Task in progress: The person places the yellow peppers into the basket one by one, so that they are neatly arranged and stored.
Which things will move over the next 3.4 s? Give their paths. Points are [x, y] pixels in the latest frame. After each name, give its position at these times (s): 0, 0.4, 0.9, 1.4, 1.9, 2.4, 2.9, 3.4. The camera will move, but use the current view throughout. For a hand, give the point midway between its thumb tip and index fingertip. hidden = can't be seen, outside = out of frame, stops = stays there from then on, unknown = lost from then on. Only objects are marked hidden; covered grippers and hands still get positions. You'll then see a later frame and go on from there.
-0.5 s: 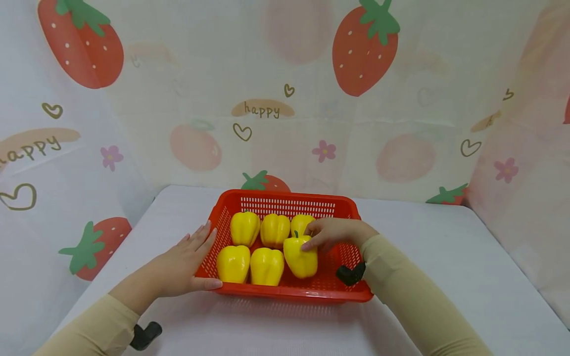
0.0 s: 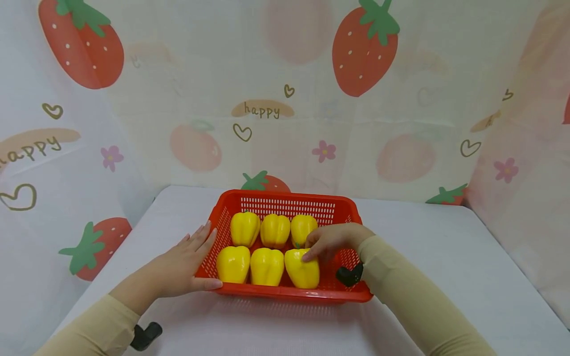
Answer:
right hand: [300, 252] [299, 255] [299, 258] [300, 258] [302, 259] [303, 252] [309, 236] [329, 229]

